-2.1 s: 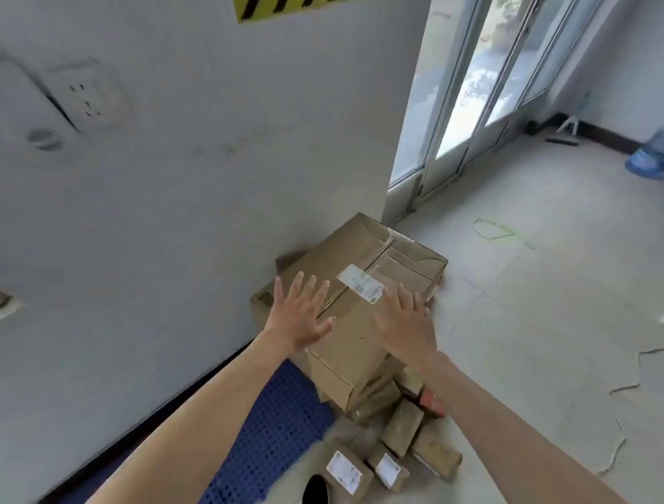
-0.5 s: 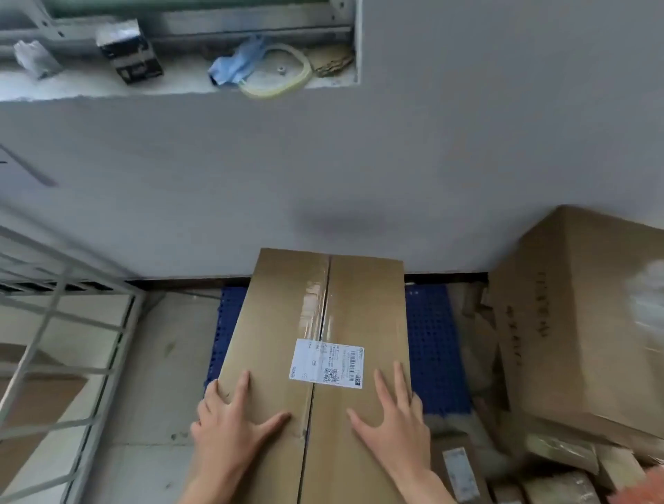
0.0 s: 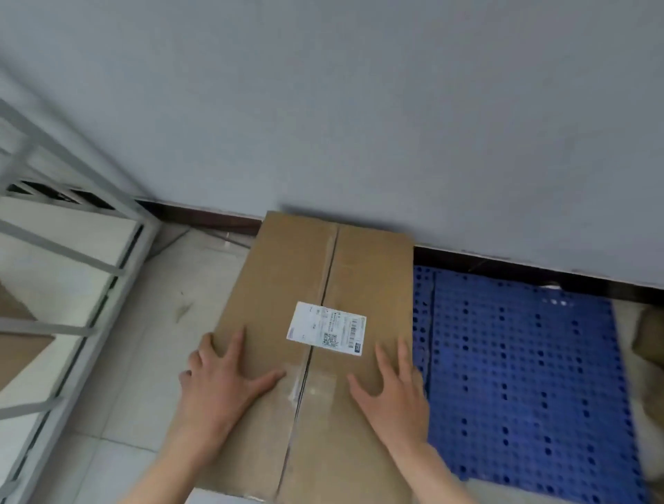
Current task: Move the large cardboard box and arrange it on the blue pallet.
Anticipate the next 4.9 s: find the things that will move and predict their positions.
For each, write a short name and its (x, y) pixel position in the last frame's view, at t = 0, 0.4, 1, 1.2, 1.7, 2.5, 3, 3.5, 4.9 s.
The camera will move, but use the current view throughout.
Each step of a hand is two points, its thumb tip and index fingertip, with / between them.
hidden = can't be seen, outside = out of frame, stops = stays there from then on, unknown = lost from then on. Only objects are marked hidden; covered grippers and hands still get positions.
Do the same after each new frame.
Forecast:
large cardboard box with white label: (316, 358) (308, 335) (247, 316) stops
large plain cardboard box with stamp: hidden hidden hidden hidden outside outside outside (659, 433) outside
left hand: (283, 367)/(238, 324) (282, 351)/(243, 320) outside outside outside outside/(641, 415) (611, 420)/(552, 367) (596, 434)/(532, 375) outside
right hand: (346, 373)/(377, 337) (328, 363)/(361, 325) outside outside outside outside outside outside outside

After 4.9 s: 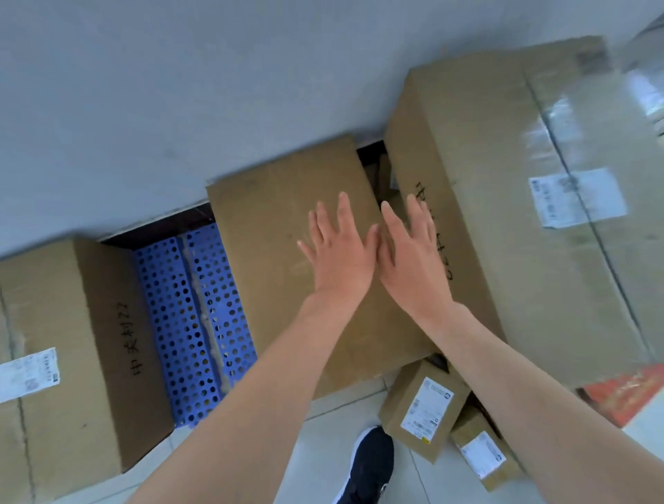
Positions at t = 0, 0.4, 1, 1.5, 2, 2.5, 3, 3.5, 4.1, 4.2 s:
large cardboard box with red-stamped label: (539, 208) (511, 233) (495, 242) (256, 337) (214, 334) (239, 300) (242, 293) (238, 289) (241, 298) (238, 294)
left hand: (373, 222)/(336, 191) (566, 244)/(456, 201) (490, 251)/(388, 216) (65, 458)/(6, 406) (12, 429)/outside (60, 394)/outside (113, 372)/(60, 358) (128, 367)/(70, 360) (183, 337)/(134, 316) (183, 334)/(134, 311)
right hand: (383, 237)/(388, 204) (615, 226)/outside (641, 234)/outside (254, 347)/(332, 310) (167, 350)/(231, 324) (203, 327)/(257, 307) (209, 332)/(258, 298) (196, 341)/(228, 293) (201, 335)/(218, 298) (201, 327)/(217, 291)

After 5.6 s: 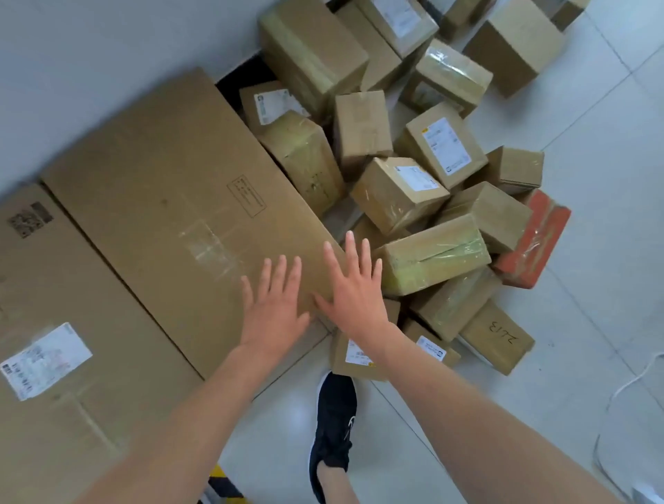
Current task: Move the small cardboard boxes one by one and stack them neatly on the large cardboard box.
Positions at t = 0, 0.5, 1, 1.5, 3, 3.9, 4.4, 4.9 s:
small box with white shipping label: (358, 348) (358, 348) (362, 315) (360, 354) outside hidden hidden hidden
small plain taped box: (456, 301) (456, 301) (460, 286) (469, 339) outside outside stops
left hand: (311, 307)/(294, 252) (399, 353)/(377, 314) (400, 329)/(375, 290) (401, 373)/(372, 316) outside (44, 336)/(16, 289) (473, 239)/(431, 188) (458, 180)/(438, 152)
right hand: (314, 292)/(331, 243) (416, 367)/(442, 336) (419, 296)/(472, 301) (429, 368)/(498, 360) outside (207, 352)/(241, 314) (584, 316)/(587, 292) (515, 173)/(517, 178)

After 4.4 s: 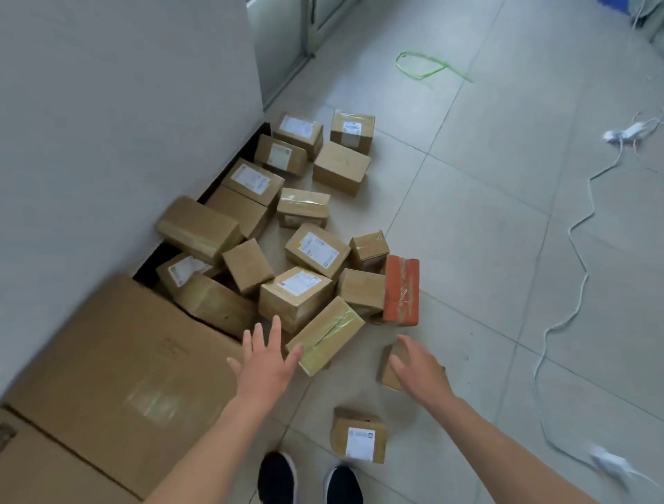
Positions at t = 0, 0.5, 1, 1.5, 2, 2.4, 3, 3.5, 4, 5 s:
small taped box with yellow-cornered label: (296, 297) (296, 297) (298, 295) (256, 294) outside outside outside outside stops
small box with handwritten number: (362, 291) (362, 291) (353, 312) (325, 265) outside outside outside outside stops
left hand: (299, 340)/(273, 314) (325, 276)/(309, 260) (323, 295)/(307, 270) (287, 276)/(244, 258) outside outside outside outside outside (280, 393)/(233, 360)
right hand: (392, 355)/(398, 335) (357, 260)/(365, 259) (336, 289)/(352, 301) (299, 284)/(334, 251) outside outside outside outside outside (360, 367)/(367, 333)

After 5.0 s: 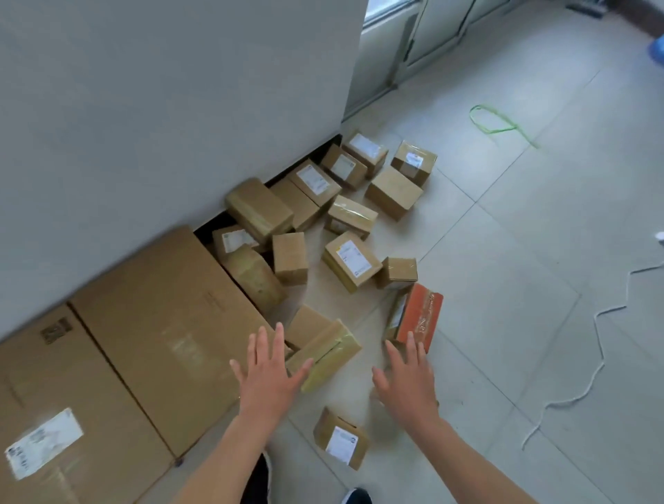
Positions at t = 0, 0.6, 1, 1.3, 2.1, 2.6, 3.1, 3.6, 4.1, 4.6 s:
small oblong box with yellowish tape: (259, 210) (259, 210) (259, 210) (256, 206) (217, 233) outside outside outside stops
small box with yellow-cornered barcode label: (352, 261) (352, 261) (352, 261) (349, 258) (344, 250) (122, 314) outside outside stops
left hand: (310, 357)/(276, 321) (300, 301)/(282, 276) (295, 238)/(275, 224) (294, 198)/(255, 197) (248, 218)/(209, 213) (4, 377)/outside outside outside (221, 269)/(202, 262) (309, 210)/(292, 204)
right hand: (376, 363)/(388, 337) (350, 304)/(360, 284) (340, 272)/(348, 250) (342, 258)/(354, 232) (323, 260)/(353, 229) (77, 353)/(126, 283) outside outside/(2, 348) (277, 264)/(283, 241) (354, 225)/(356, 205)

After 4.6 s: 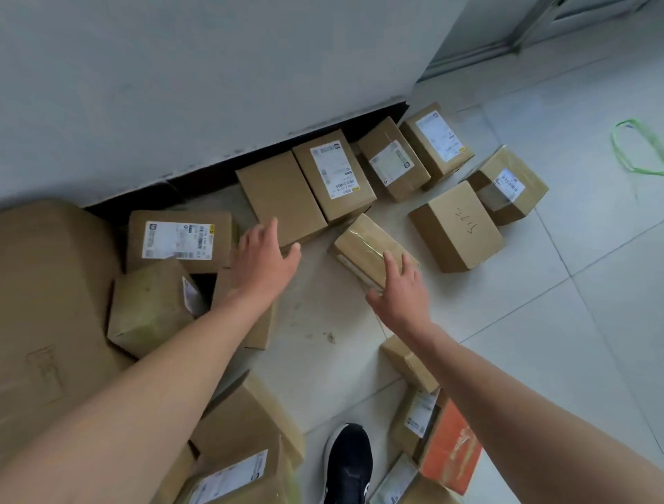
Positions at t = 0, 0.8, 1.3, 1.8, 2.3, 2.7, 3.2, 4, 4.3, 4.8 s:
small plain brown box: (280, 200) (277, 196) (264, 172) outside outside outside outside hidden hidden hidden
small labeled box with shiny tape: (371, 253) (373, 263) (365, 261) outside outside outside outside hidden hidden hidden
small box wrapped in yellowish tape: (156, 307) (156, 307) (156, 307) (156, 307) (156, 307) (156, 307) (156, 307) (156, 307) (156, 307) (160, 330)
left hand: (296, 241)/(271, 215) (322, 202)/(260, 188) (316, 208)/(243, 148) outside unknown
right hand: (372, 290)/(388, 250) (369, 287)/(397, 243) (346, 284)/(398, 229) outside outside outside outside (128, 371)/(158, 330) (207, 281)/(201, 240) (203, 265)/(171, 220)

